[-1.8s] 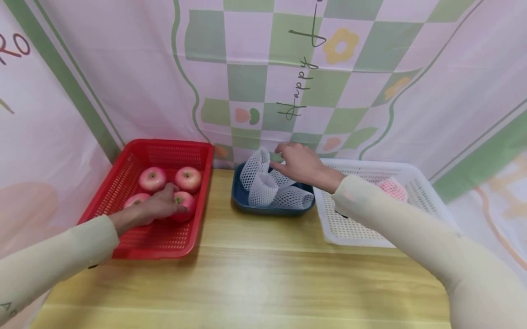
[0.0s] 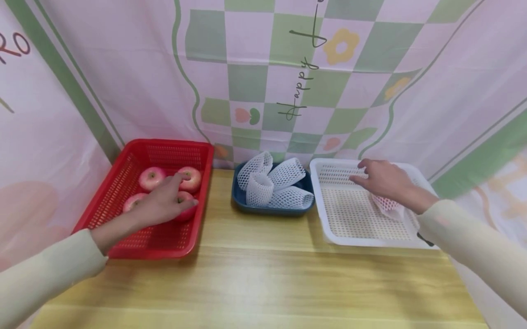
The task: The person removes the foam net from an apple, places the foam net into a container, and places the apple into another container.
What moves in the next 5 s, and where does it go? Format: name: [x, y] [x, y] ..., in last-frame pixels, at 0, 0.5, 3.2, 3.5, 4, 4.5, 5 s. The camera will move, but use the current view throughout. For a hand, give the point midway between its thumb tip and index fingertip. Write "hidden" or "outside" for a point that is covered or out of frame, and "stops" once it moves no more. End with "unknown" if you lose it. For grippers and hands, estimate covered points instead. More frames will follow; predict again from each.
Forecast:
pinkish-red apple: [387, 201] [387, 201] [384, 193] [384, 192] [370, 186] [358, 190] [338, 205]
white foam net: [389, 205] [389, 205] [384, 195] [385, 194] [369, 187] [353, 189] [331, 203]
left hand: [204, 188] [216, 195] [250, 246] [251, 250] [254, 254] stops
right hand: [366, 173] [389, 178] [393, 195] [394, 195] [383, 187] [365, 190] [342, 205]

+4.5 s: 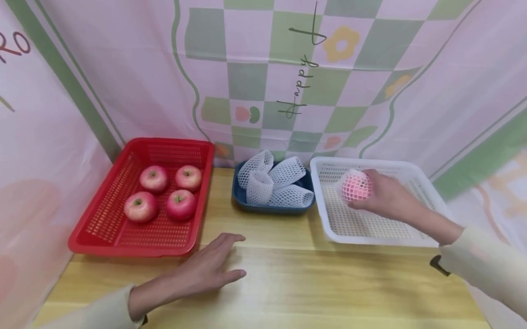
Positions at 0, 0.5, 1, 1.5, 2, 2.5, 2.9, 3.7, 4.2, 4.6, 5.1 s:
pinkish-red apple: [357, 188] [336, 202] [310, 227] [292, 255] [287, 263] [283, 269] [281, 269] [277, 270] [275, 270] [273, 270] [268, 267]
white foam net: [353, 187] [331, 201] [305, 226] [288, 254] [283, 262] [280, 268] [278, 268] stops
left hand: [256, 254] [256, 253] [258, 254] [262, 256] [268, 258] [277, 261] [280, 262] [279, 265] [283, 272] [282, 274] [282, 268]
right hand: [365, 188] [342, 203] [318, 227] [304, 253] [299, 262] [294, 267] [292, 268] [289, 268] [286, 267] [281, 266] [284, 263]

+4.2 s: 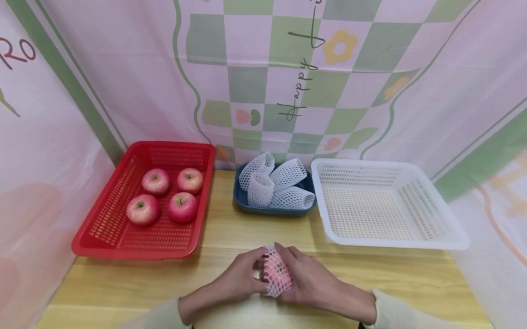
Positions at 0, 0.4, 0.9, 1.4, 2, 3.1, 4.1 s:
pinkish-red apple: [277, 271] [274, 271] [269, 269] [261, 265] [257, 265] [249, 256] [206, 224]
white foam net: [277, 271] [277, 272] [276, 269] [274, 265] [283, 257] [296, 192] [291, 171]
left hand: [285, 274] [284, 275] [284, 269] [280, 266] [278, 265] [269, 253] [225, 220]
right hand: [288, 268] [282, 268] [285, 264] [291, 263] [302, 255] [318, 187] [309, 161]

